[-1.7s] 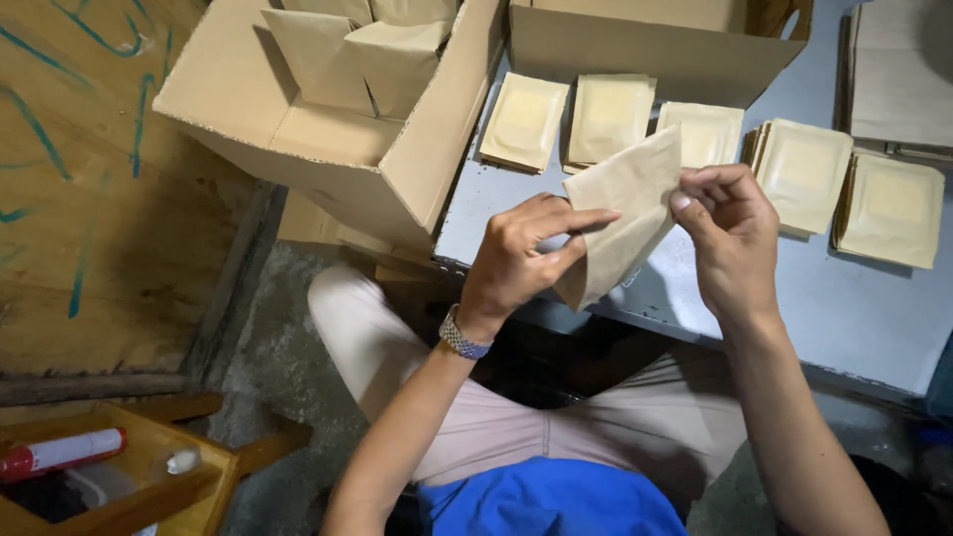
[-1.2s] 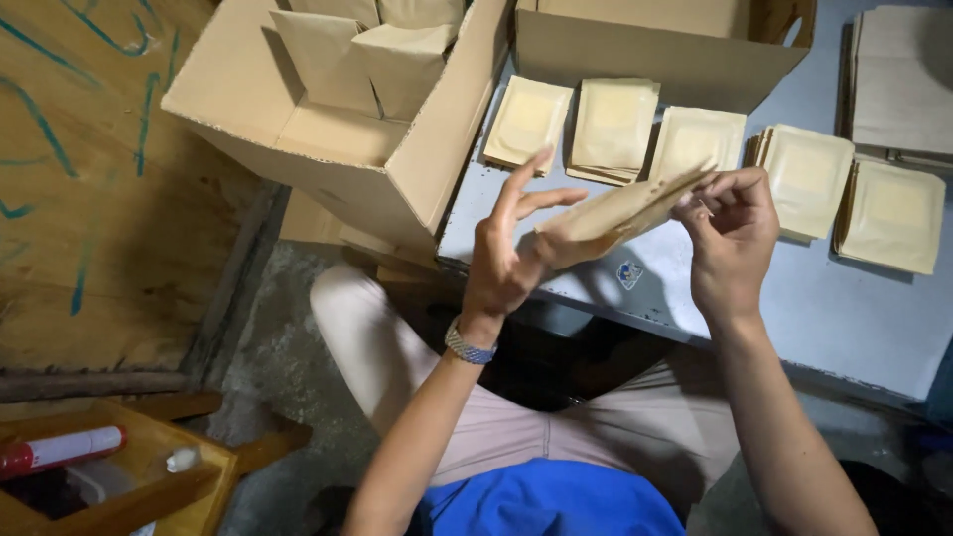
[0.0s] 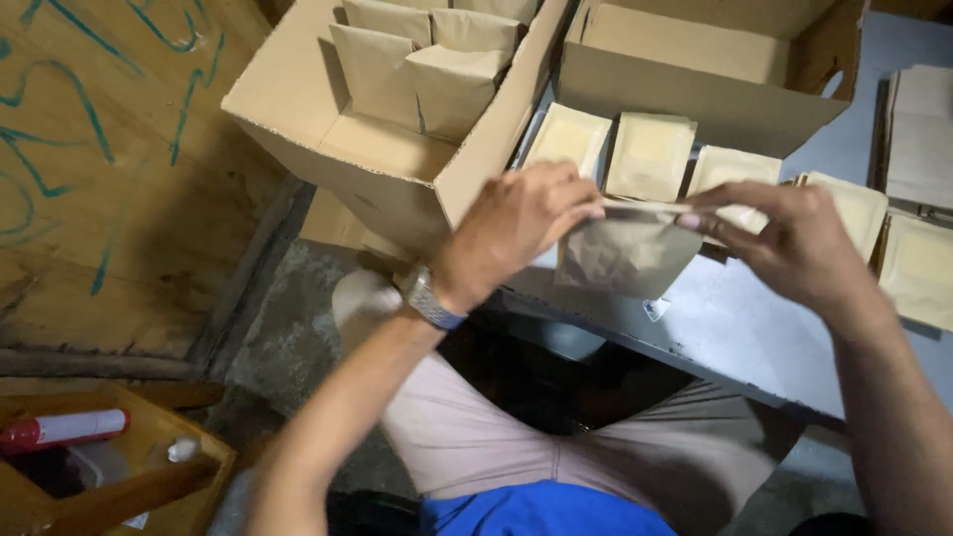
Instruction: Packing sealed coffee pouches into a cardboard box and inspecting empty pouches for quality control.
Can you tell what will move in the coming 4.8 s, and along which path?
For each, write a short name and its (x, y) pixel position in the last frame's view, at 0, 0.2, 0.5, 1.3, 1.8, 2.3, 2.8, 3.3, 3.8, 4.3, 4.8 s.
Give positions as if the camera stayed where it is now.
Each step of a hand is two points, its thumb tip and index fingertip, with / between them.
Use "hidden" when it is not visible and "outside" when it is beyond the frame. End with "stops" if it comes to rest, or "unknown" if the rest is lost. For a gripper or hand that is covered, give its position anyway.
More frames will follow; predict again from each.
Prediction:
filled brown paper bag: (625, 250) (600, 153) (393, 49) (429, 116) (441, 111) stops
brown paper bag: (923, 137) (923, 137) (923, 137) (923, 137) (923, 137) (923, 137) outside outside (649, 240) (605, 231) (605, 231)
left hand: (596, 210)/(594, 197) (557, 103)/(546, 77) outside (367, 104)/(376, 51) (479, 192)/(494, 174) (544, 251)/(551, 242) (540, 254)/(549, 243) (541, 250)/(546, 234) (588, 293)/(579, 264) (579, 287)/(571, 259) (578, 288)/(570, 260)
right hand: (688, 226)/(684, 206) (668, 117)/(686, 102) outside/(488, 1) (477, 52)/(470, 69) (773, 61)/(778, 55) (866, 160)/(911, 164) (886, 165)/(926, 161) (952, 190)/(932, 179) (693, 256)/(693, 227) (736, 196)/(748, 133) (736, 192)/(747, 143)

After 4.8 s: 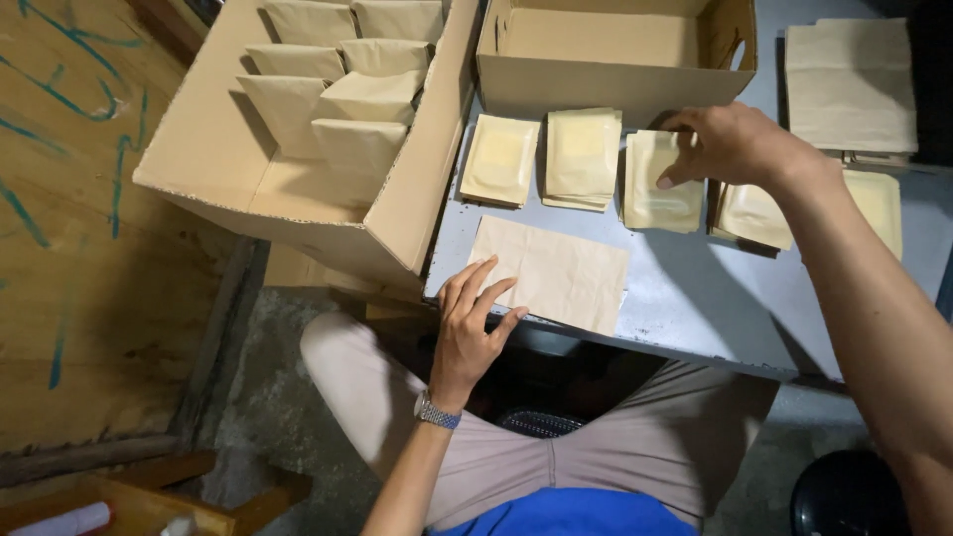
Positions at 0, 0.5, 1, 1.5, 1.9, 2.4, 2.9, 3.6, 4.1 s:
bunch of tan coffee pouches: (663, 180) (671, 190) (670, 221) (560, 292) (562, 275) (565, 274) (563, 273) (567, 272) (700, 292)
left hand: (526, 308)/(516, 281) (526, 310)/(513, 281) (538, 316)/(542, 317) (561, 272)/(597, 272) (541, 232)/(580, 260) (537, 246)/(569, 260) (535, 243)/(569, 258) (562, 265)/(538, 240) (571, 349)/(591, 299)
right hand: (662, 185)/(664, 136) (680, 206)/(698, 178) (675, 251)/(692, 215) (604, 388)/(577, 276) (576, 305)/(583, 270) (570, 312)/(576, 287) (572, 313)/(577, 300) (578, 317)/(610, 267) (720, 304)/(746, 264)

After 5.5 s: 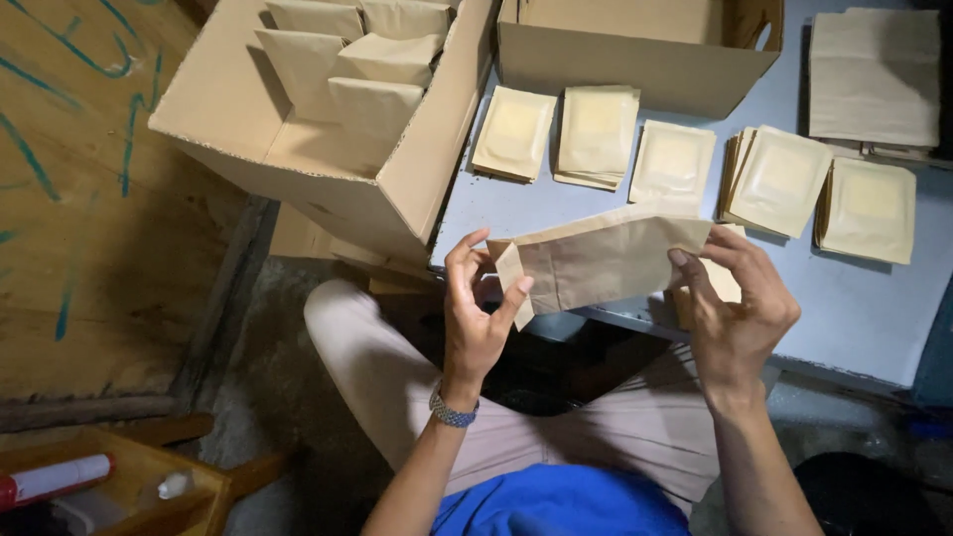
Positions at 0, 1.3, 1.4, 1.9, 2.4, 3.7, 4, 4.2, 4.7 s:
brown paper bag: (599, 264) (621, 287) (615, 271) (612, 257) (582, 226) (527, 220) (521, 224) (529, 227) (565, 233)
bunch of tan coffee pouches: (712, 280) (712, 280) (712, 280) (712, 280) (712, 280) (686, 257) (688, 266) (653, 293) (636, 335)
left hand: (525, 282)/(484, 234) (523, 253)/(512, 203) (511, 239)/(507, 212) (496, 218)/(496, 207) (536, 234)/(532, 218) (484, 243)/(494, 212) (478, 239)/(481, 221) (482, 241)/(485, 226) (499, 242)/(512, 231)
right hand: (674, 253)/(698, 250) (638, 308)/(613, 272) (632, 307)/(609, 271) (619, 298)/(600, 267) (621, 306)/(603, 286) (688, 285)/(719, 249) (694, 272)/(711, 235) (663, 291)/(657, 252) (639, 299)/(619, 270)

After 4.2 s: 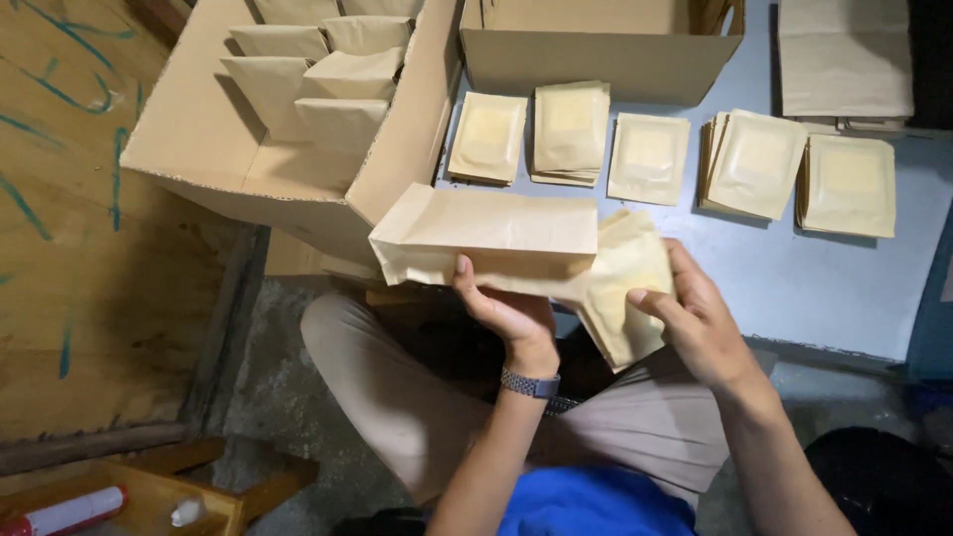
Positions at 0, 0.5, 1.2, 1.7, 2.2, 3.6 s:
brown paper bag: (485, 237) (522, 242) (586, 228) (582, 281) (568, 241) (551, 202)
bunch of tan coffee pouches: (625, 289) (615, 331) hidden hidden hidden hidden
left hand: (449, 251)/(457, 234) (469, 250)/(484, 237) (472, 235)/(513, 206) (487, 234)/(558, 234) (494, 251)/(581, 262) (504, 210)/(490, 204)
right hand: (633, 287)/(626, 248) (613, 296)/(594, 268) (625, 290)/(640, 296) (599, 323)/(542, 277) (567, 275)/(610, 271) (591, 200)/(606, 187)

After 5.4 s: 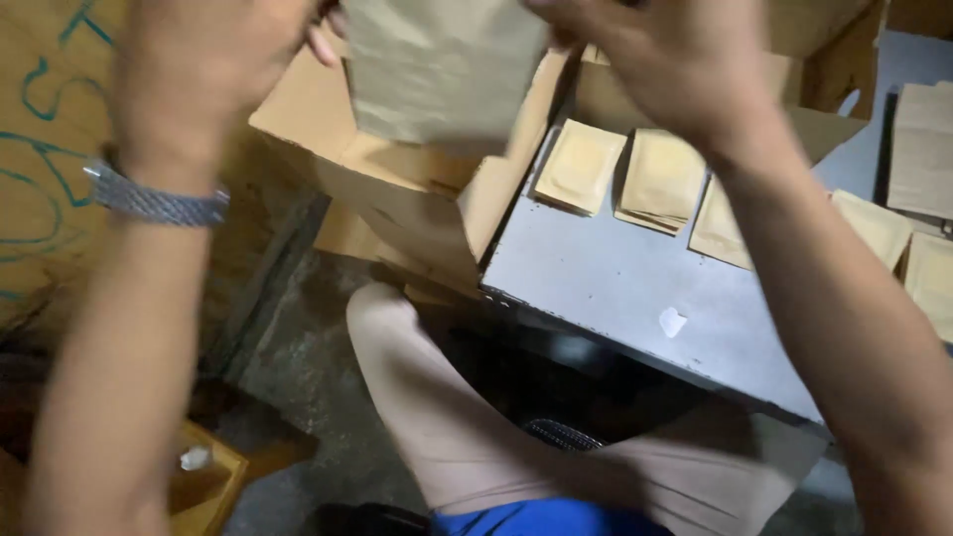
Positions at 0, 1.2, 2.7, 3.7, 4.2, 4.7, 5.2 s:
brown paper bag: (441, 71) (364, 128) (377, 126) stops
flat brown paper bag: hidden hidden outside (617, 288) (577, 273) stops
bunch of tan coffee pouches: (867, 228) (867, 228) (867, 228) (867, 228) (859, 227) (906, 215) (803, 232)
left hand: outside/(336, 58) (300, 80)/(322, 65) (562, 283)/(565, 269) (591, 296)/(582, 276) (590, 295)/(578, 259) (586, 294)/(576, 260) (662, 270)/(669, 244)
right hand: (543, 1)/(571, 3) (429, 46)/(410, 64) outside (694, 303)/(693, 281) (793, 236)/(867, 240) (865, 228)/(916, 234) (790, 265)/(833, 260)

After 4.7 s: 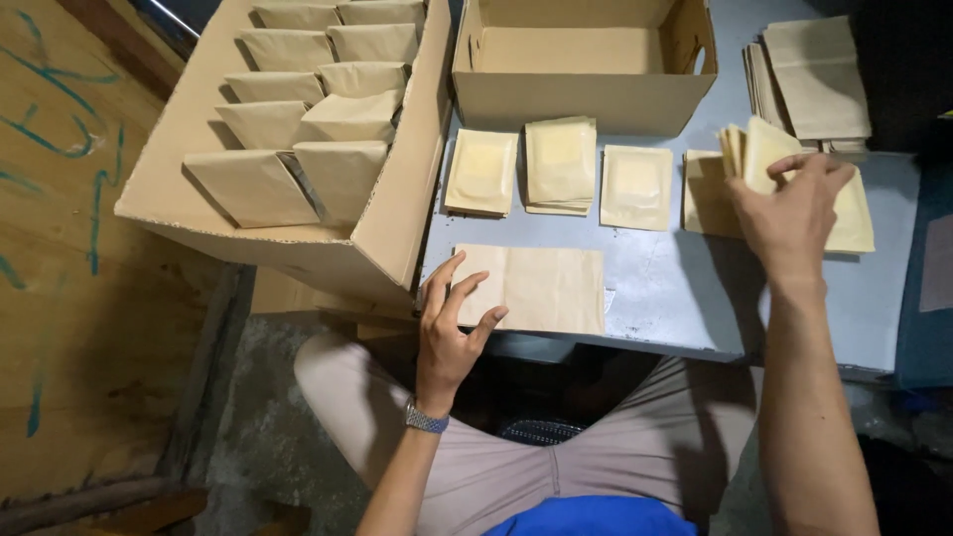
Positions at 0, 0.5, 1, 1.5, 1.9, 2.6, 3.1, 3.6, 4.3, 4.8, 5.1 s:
bunch of tan coffee pouches: (765, 158) (676, 200) (607, 243) (576, 268) (569, 272) (567, 266) (573, 266) (556, 286) (572, 291) stops
tan coffee pouch: (710, 194) (710, 194) (710, 194) (710, 194) (723, 185) (715, 182) (587, 269) hidden hidden hidden hidden
left hand: (503, 306)/(487, 274) (557, 271)/(564, 240) (584, 253)/(603, 251) (560, 256)/(556, 256) (552, 265)/(547, 255) (553, 259)/(543, 256) (568, 241)/(552, 257) (511, 255)/(542, 266) (526, 252)/(561, 274) (520, 259)/(550, 274) (514, 264)/(540, 272)
right hand: (736, 177)/(778, 172) (673, 233)/(709, 218) (610, 279)/(651, 247) (679, 219)/(698, 203) (685, 208)/(759, 182) (736, 190)/(748, 170) (598, 273)/(627, 234) (600, 306)/(587, 286) (602, 298)/(596, 283) (593, 308)/(589, 293) (591, 308)/(590, 290)

